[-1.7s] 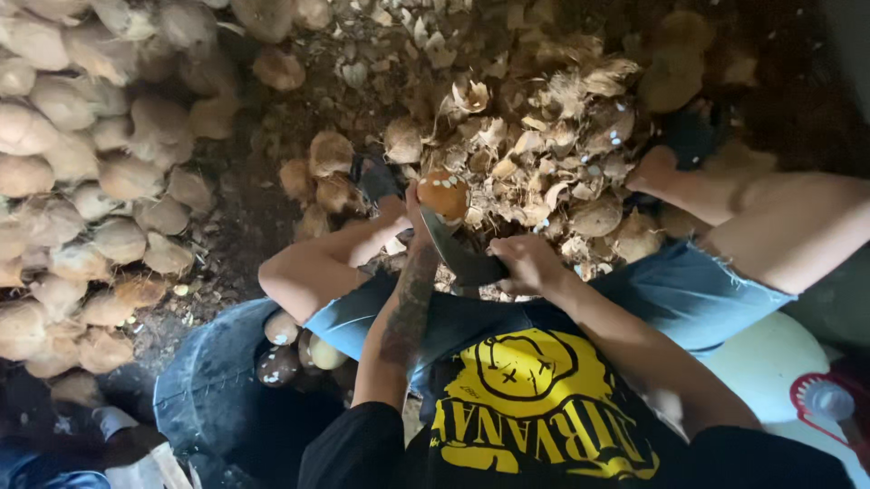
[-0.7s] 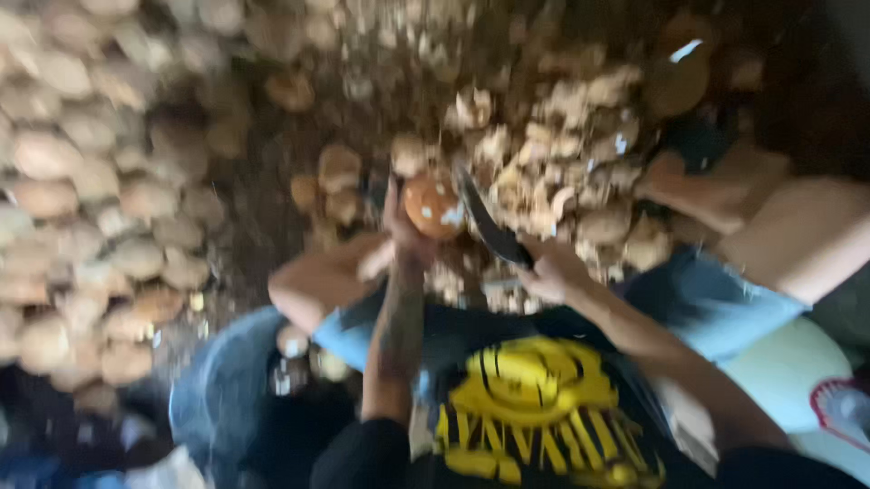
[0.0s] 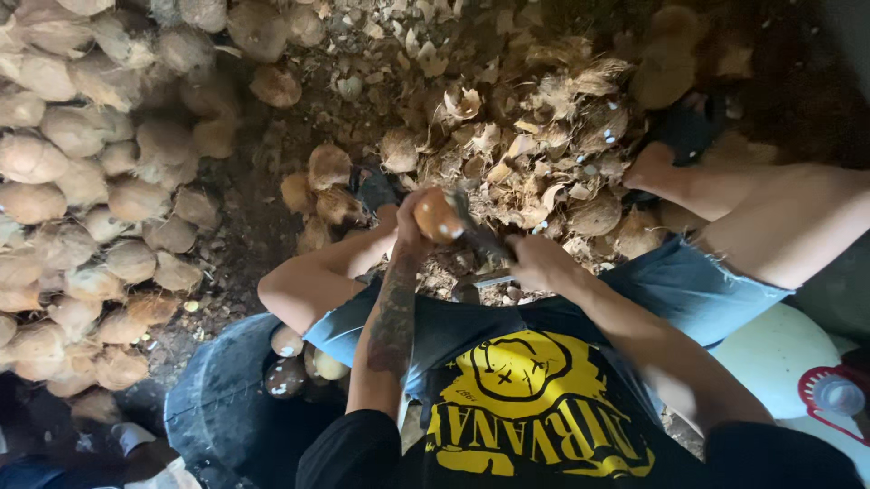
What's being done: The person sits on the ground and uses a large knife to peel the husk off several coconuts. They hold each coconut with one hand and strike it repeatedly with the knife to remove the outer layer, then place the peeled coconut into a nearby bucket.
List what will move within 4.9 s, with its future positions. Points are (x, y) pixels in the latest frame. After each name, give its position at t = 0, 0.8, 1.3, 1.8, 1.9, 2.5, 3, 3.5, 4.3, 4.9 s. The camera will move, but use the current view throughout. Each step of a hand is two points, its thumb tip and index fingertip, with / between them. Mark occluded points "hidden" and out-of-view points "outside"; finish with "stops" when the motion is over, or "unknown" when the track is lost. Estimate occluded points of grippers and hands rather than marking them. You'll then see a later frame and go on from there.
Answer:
large curved knife: (478, 231) (495, 234) (498, 229) (515, 194) (504, 206) (486, 257) (479, 247) (468, 257) (505, 238) (520, 216)
left hand: (428, 188)/(447, 192) (430, 187)/(442, 201) (430, 187)/(443, 196) (406, 197)/(433, 188) (412, 194)/(437, 193) (408, 190)/(433, 185) (417, 190)/(440, 191) (416, 193)/(438, 198) (414, 187)/(440, 191) (431, 192)/(458, 191)
right hand: (512, 281)/(502, 267) (518, 281)/(515, 266) (518, 271)/(517, 249) (524, 258)/(531, 247) (518, 275)/(526, 262) (508, 280)/(514, 268) (506, 278)/(515, 270) (506, 284)/(502, 262) (510, 271)/(518, 266) (526, 264)/(542, 272)

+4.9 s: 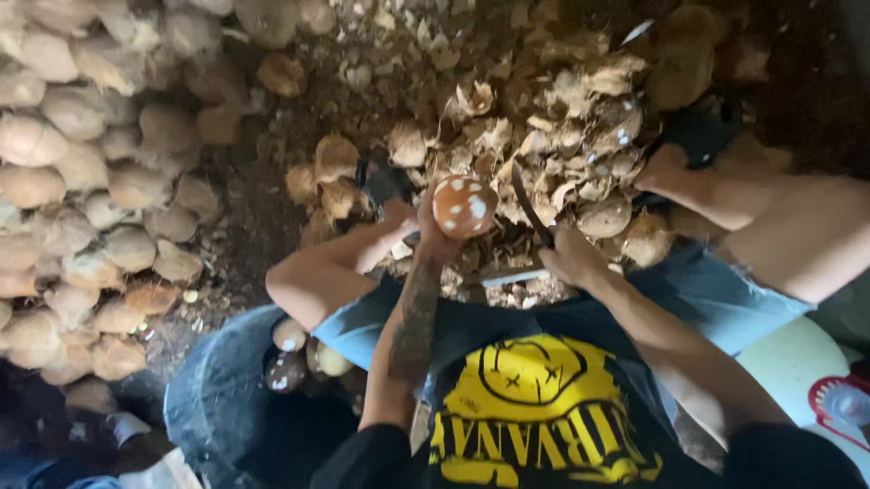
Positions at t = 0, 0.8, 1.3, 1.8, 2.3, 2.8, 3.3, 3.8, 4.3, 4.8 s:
peeled brown coconut with white spots: (462, 206) (450, 202) (451, 202) (458, 200) (464, 198) (459, 202) (441, 199) (438, 176) (258, 203) (274, 380)
large curved knife: (530, 212) (507, 227) (500, 222) (506, 222) (481, 247) (530, 160) (524, 123) stops
left hand: (440, 183)/(466, 184) (421, 183)/(444, 179) (418, 189)/(443, 178) (428, 185)/(456, 181) (437, 174)/(463, 178) (432, 178)/(453, 175) (414, 179)/(431, 181) (400, 168)/(425, 166) (277, 284)/(183, 273) (232, 469)/(265, 405)
right hand: (533, 261)/(548, 269) (532, 271)/(534, 265) (519, 272)/(523, 252) (517, 258)/(522, 257) (528, 270)/(519, 250) (525, 212)/(542, 198) (521, 157)/(535, 138) (443, 153)/(442, 153) (255, 162)/(249, 171) (236, 380)/(255, 364)

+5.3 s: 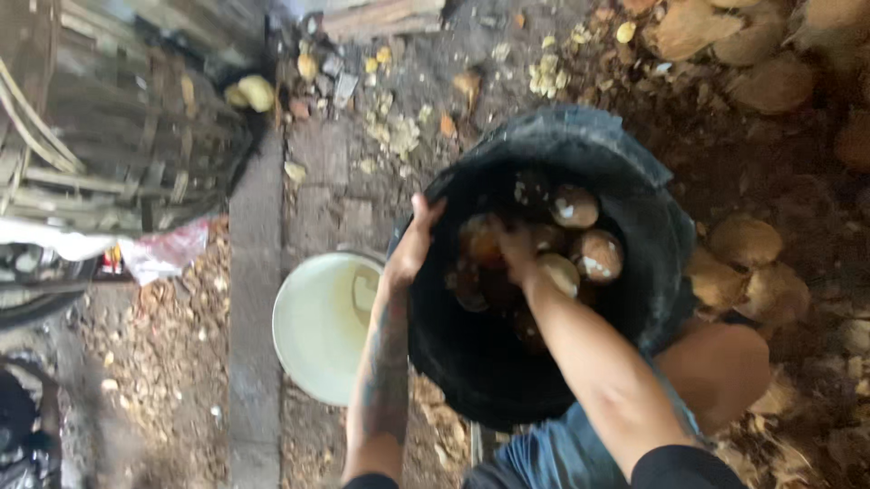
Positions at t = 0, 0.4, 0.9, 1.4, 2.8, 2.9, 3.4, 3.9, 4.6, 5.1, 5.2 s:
fibrous unpeeled coconut: (745, 242) (745, 242) (745, 242) (745, 242) (747, 289) (765, 314) outside outside (688, 449) (692, 458) (690, 457)
left hand: (423, 194)/(448, 202) (411, 198)/(441, 204) (455, 181)/(487, 196) (762, 222)/(775, 238) (811, 348)/(821, 290) (848, 353)/(852, 305) outside outside (768, 487)/outside outside outside
right hand: (488, 208)/(498, 213) (497, 240)/(501, 244) (621, 202)/(619, 193) outside outside outside outside outside outside outside outside

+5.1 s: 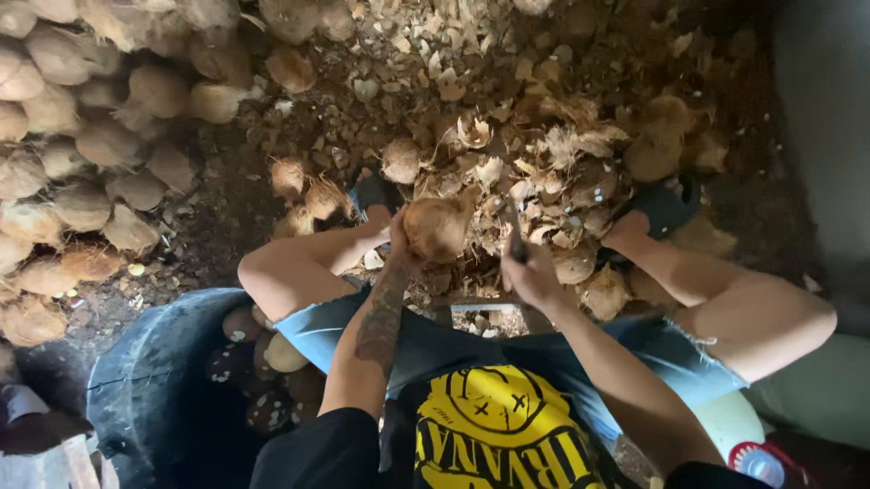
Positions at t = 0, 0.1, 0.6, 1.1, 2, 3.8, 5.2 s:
large curved knife: (514, 217) (524, 178) (508, 169) (505, 179) (505, 179) (505, 179) (542, 205)
fibrous unpeeled coconut: (436, 230) (437, 228) (428, 234) (461, 252) (435, 253) (427, 200) (437, 217)
left hand: (410, 207)/(435, 209) (409, 207)/(432, 208) (397, 229)/(416, 214) (449, 232)/(456, 210) (431, 219)/(440, 223) (392, 177)/(430, 174) (400, 190)/(441, 187)
right hand: (499, 261)/(504, 281) (501, 229)/(508, 241) (508, 203)/(512, 201) (455, 211)/(456, 207) (450, 200)/(449, 235) (596, 126)/(617, 157) (496, 259)/(516, 266)

